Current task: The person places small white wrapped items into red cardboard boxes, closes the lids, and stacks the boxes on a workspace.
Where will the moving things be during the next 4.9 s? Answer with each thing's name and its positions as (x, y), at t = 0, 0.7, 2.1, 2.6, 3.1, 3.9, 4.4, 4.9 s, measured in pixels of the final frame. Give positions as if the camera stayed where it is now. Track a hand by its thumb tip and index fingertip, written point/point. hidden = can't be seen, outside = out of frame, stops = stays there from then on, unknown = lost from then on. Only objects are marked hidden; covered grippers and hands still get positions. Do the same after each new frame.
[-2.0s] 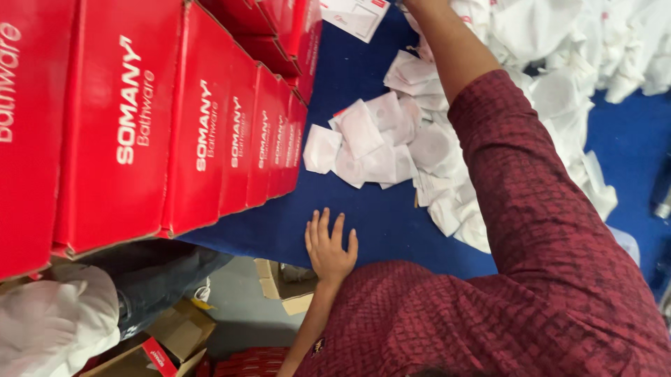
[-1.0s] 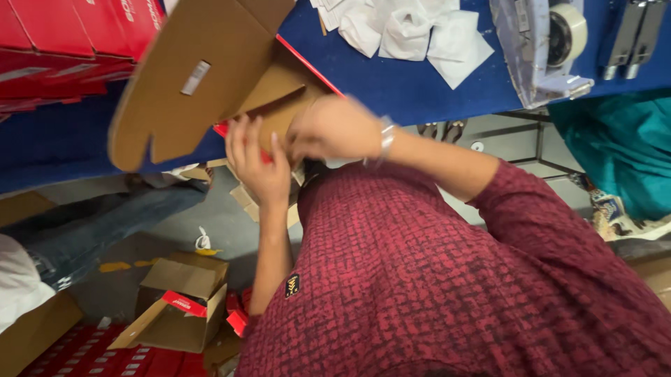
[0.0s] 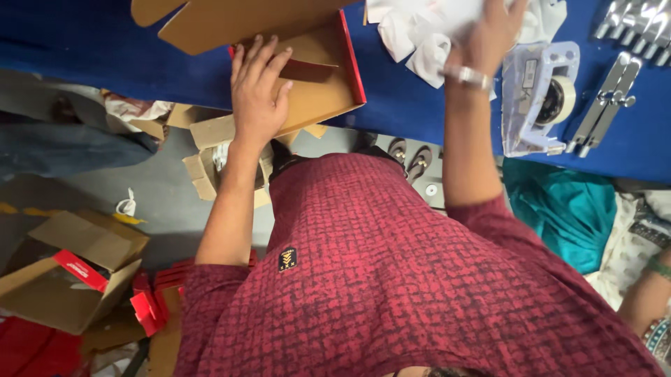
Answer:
red cardboard box: (299, 68) (305, 60) (312, 50) (311, 49) (309, 48) (298, 47) (298, 54) (290, 55)
white paper leaflet: hidden (306, 77) (278, 76) stops
tap in white cloth pouch: hidden hidden hidden hidden outside (282, 53) (283, 59) (294, 58)
left hand: (286, 82)/(287, 51) (325, 113)/(308, 90) (328, 111)/(315, 96) (325, 111)/(313, 97) (316, 101)/(308, 91) (254, 69)/(233, 45) (249, 65)/(231, 39) (198, 11)/(190, 19)

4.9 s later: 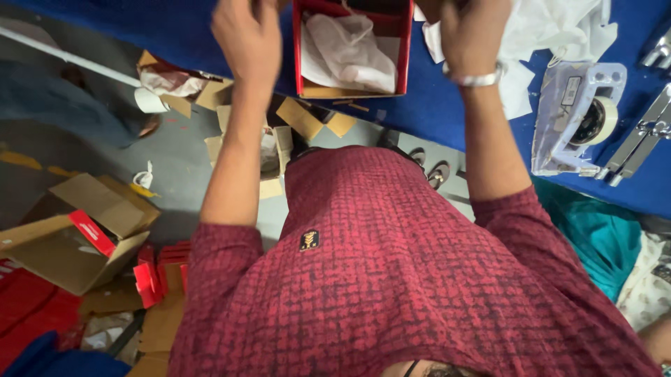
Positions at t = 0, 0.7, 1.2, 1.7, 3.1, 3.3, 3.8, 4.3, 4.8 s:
red cardboard box: (352, 44) (378, 74) (391, 45) (385, 35) (390, 55) stops
piece of clear tape: hidden hidden hidden hidden hidden hidden (536, 219) (483, 176) (463, 122)
left hand: outside (318, 77)/(321, 59) (334, 17)/(326, 5) (313, 14)/outside (509, 190)/(539, 178) (507, 196)/(553, 184) (507, 191)/(552, 189) (496, 176)/(506, 164) (467, 114)/(468, 112)
right hand: outside (433, 93)/(450, 59) (468, 52)/(475, 33) (441, 40)/(447, 27) (567, 186)/(559, 188) (550, 178)/(550, 182) (544, 215)/(534, 217) (476, 178)/(466, 176) (449, 134)/(451, 135)

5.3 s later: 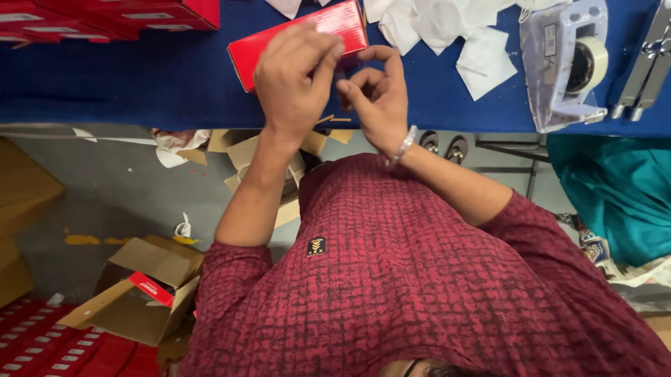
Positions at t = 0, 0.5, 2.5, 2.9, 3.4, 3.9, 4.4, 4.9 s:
red cardboard box: (298, 46) (308, 69) hidden hidden hidden hidden hidden hidden
left hand: (338, 50)/(336, 46) (328, 51)/(315, 28) unknown
right hand: (340, 86)/(359, 58) (327, 88)/(353, 92) (346, 105)/(355, 105) (345, 104)/(354, 103) (411, 96)/(415, 91) (480, 99)/(486, 96) (495, 102)/(500, 101) (493, 114)/(498, 112)

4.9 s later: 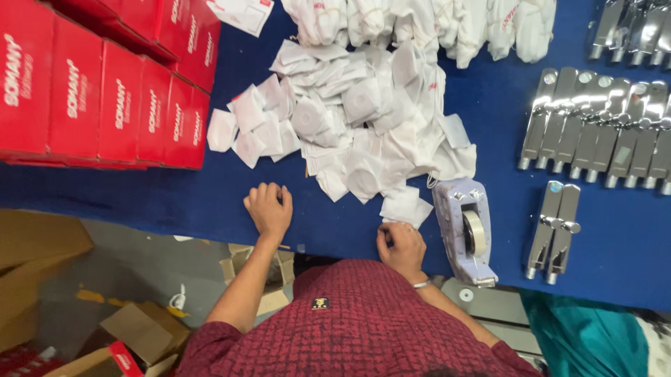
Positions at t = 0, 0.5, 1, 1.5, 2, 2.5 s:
left hand: (284, 188)/(279, 196) (278, 182)/(272, 191) (278, 176)/(271, 182) (289, 179)/(282, 185) stops
right hand: (380, 232)/(382, 231) (382, 227)/(384, 225) (386, 211)/(390, 207) (389, 209)/(395, 206) stops

